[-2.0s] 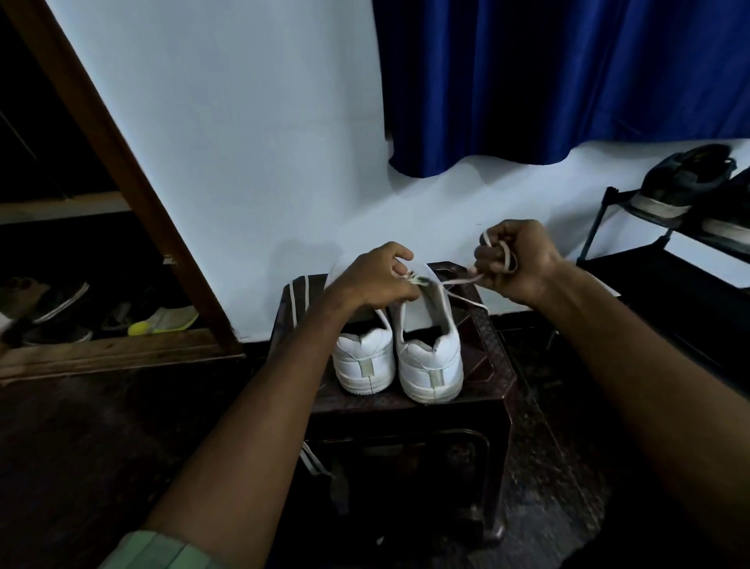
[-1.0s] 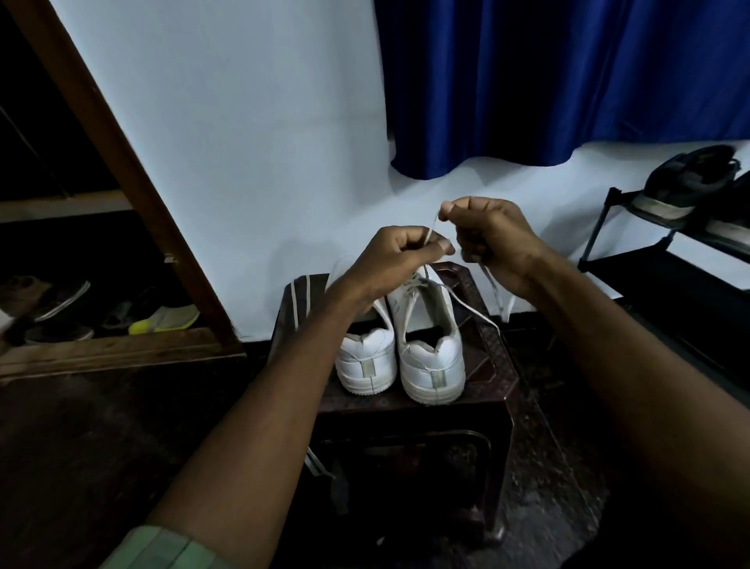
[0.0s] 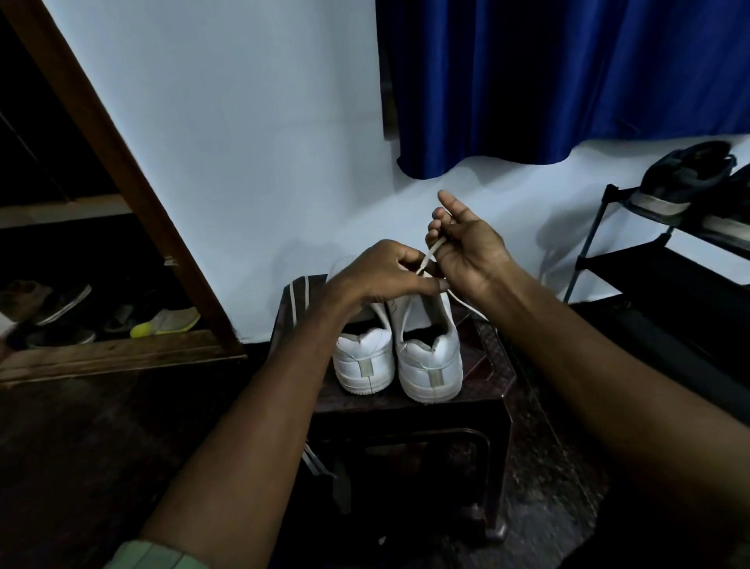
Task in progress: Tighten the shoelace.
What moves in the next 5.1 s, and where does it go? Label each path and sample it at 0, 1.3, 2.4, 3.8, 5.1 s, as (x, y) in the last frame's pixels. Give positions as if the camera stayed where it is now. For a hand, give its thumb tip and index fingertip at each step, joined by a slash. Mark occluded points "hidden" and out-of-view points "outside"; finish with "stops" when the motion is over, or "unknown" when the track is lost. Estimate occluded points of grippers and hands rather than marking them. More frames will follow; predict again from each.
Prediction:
white shoelace: (427, 260) (423, 285) (392, 285) (433, 258) (390, 284)
left hand: (449, 284)/(423, 286) (408, 272)/(412, 248) (384, 302)/(382, 299) (404, 268)/(374, 291) (325, 248)/(319, 256)
right hand: (440, 228)/(434, 201) (416, 282)/(416, 278) (407, 292)/(417, 293) (470, 188)/(445, 233) (427, 306)/(428, 293)

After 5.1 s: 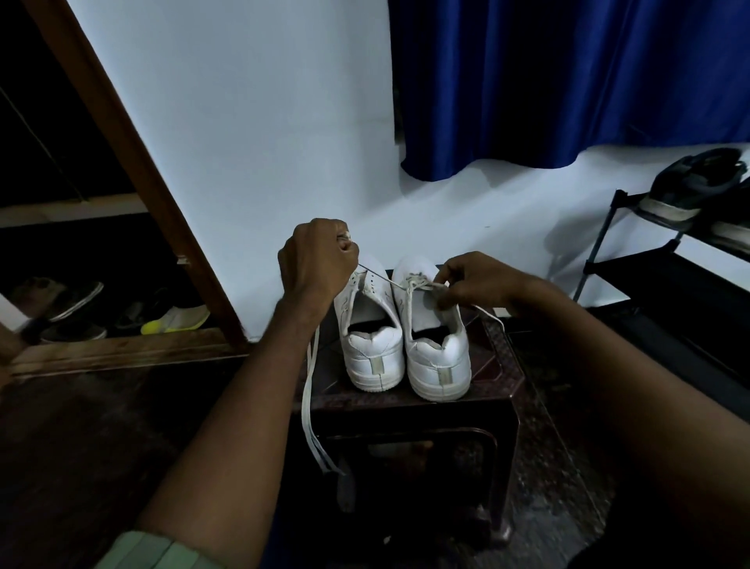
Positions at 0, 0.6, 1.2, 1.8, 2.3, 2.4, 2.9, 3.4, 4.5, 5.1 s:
white shoelace: (401, 284) (440, 263) (433, 235) (427, 261) (415, 273) (420, 277) (409, 284) (403, 289) (420, 280) (403, 286)
left hand: (338, 248)/(333, 255) (405, 245)/(406, 233) (415, 253)/(395, 247) (404, 251)/(409, 263) (411, 254)/(403, 240) (422, 267)/(404, 258) (391, 312)/(399, 299) (383, 309)/(397, 295) (369, 245)/(375, 245) (365, 205)/(356, 240)
right hand: (436, 306)/(438, 294) (459, 195)/(449, 216) (464, 215)/(458, 180) (479, 240)/(473, 235) (422, 262)/(418, 265) (431, 267)/(423, 270) (425, 292)/(422, 296) (416, 291)/(415, 294) (453, 241)/(445, 246) (428, 275)/(414, 264)

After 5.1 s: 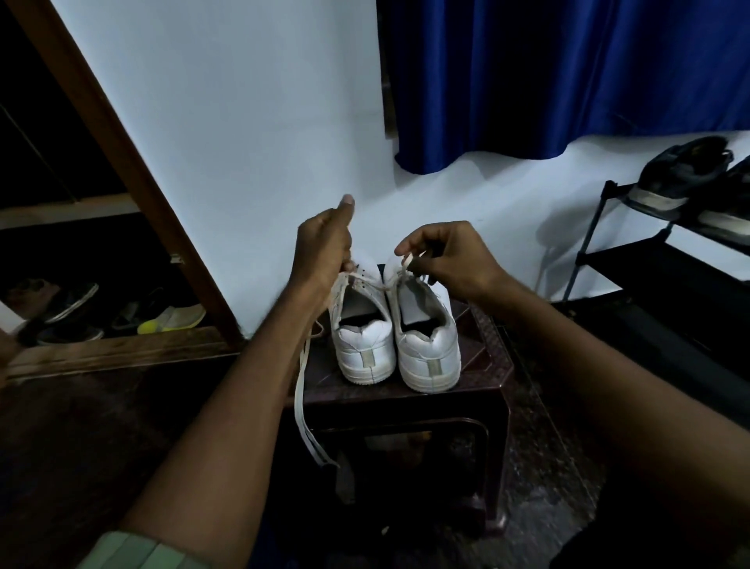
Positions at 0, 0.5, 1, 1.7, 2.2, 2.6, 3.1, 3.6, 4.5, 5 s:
white shoelace: (393, 279) (382, 283) (383, 284) (402, 283) (423, 260) (404, 252) (390, 287) (430, 281) (427, 279) (419, 279)
left hand: (354, 200)/(345, 234) (359, 253)/(331, 251) (326, 264)/(328, 259) (385, 267)/(380, 283) (346, 201)/(343, 228) (362, 219)/(363, 209) (323, 209)/(331, 201) (421, 282)/(423, 276) (421, 282)/(401, 281) (417, 254)/(406, 248)
right hand: (417, 268)/(404, 258) (412, 291)/(403, 277) (424, 293)/(407, 276) (414, 278)/(404, 273) (472, 179)/(488, 203) (424, 241)/(437, 223) (418, 288)/(421, 284) (443, 293)/(435, 283) (443, 292)/(432, 288) (468, 272)/(453, 272)

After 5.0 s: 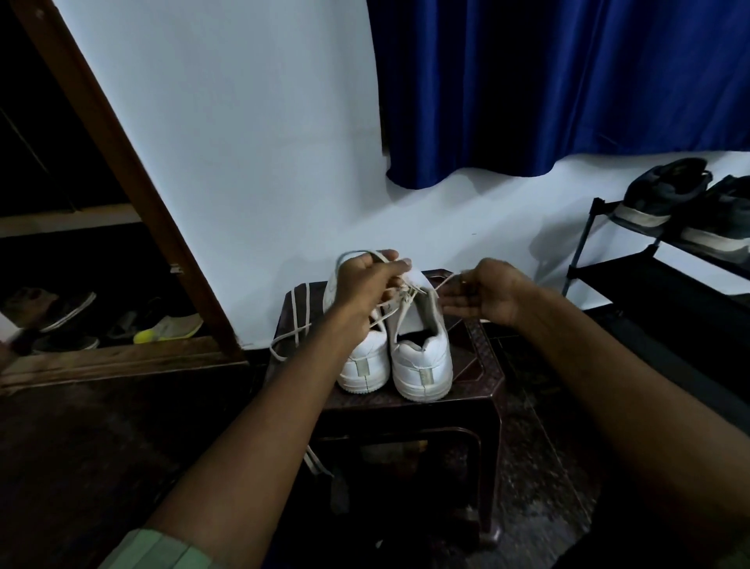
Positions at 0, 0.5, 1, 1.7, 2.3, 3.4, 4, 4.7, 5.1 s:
left hand: (410, 267)/(400, 261) (385, 252)/(393, 255) (384, 282)/(392, 273) (391, 281)/(399, 280) (392, 281)/(396, 280) (389, 281)/(393, 277) (396, 283)/(393, 282) (397, 298)/(399, 295) (392, 287)/(390, 284)
right hand: (460, 284)/(446, 284) (445, 273)/(445, 281) (428, 296)/(441, 307) (422, 288)/(409, 282) (422, 286)/(415, 282) (414, 282)/(414, 281) (419, 289)/(414, 289) (422, 297)/(417, 295) (427, 288)/(424, 283)

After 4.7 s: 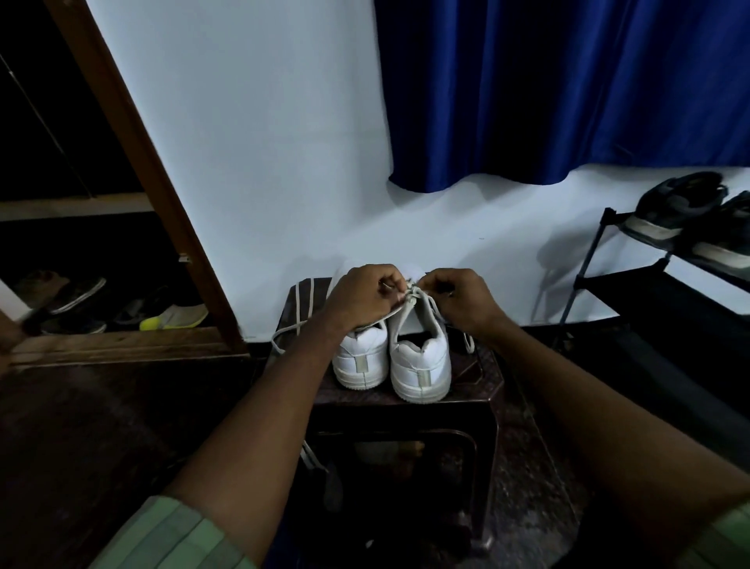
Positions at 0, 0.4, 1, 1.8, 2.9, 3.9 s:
white shoelace: (414, 292) (412, 287) (412, 289) (411, 289) (413, 294) (429, 295)
left hand: (400, 297)/(402, 294) (396, 286)/(393, 283) (400, 286)/(396, 284) (386, 284)/(392, 284) (393, 296)/(384, 306) (407, 274)/(390, 292)
right hand: (425, 298)/(420, 295) (430, 288)/(428, 283) (424, 285)/(429, 282) (435, 278)/(429, 280) (432, 302)/(437, 315) (454, 259)/(461, 270)

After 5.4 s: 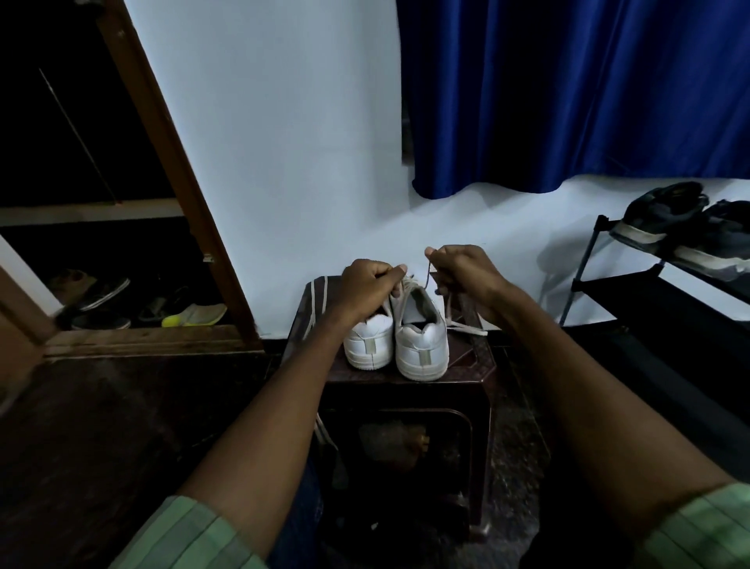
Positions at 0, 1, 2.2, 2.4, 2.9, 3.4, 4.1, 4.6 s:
white shoelace: (424, 284) (412, 209) (410, 129) (411, 132) (407, 123) (398, 117) (404, 131) (405, 137)
left hand: (402, 268)/(395, 297) (382, 146)/(392, 182) outside outside outside outside outside (405, 160)/(413, 190)
right hand: (427, 251)/(448, 269) (409, 121)/(404, 135) (394, 8)/(393, 7) (399, 15)/(397, 9) outside outside outside outside

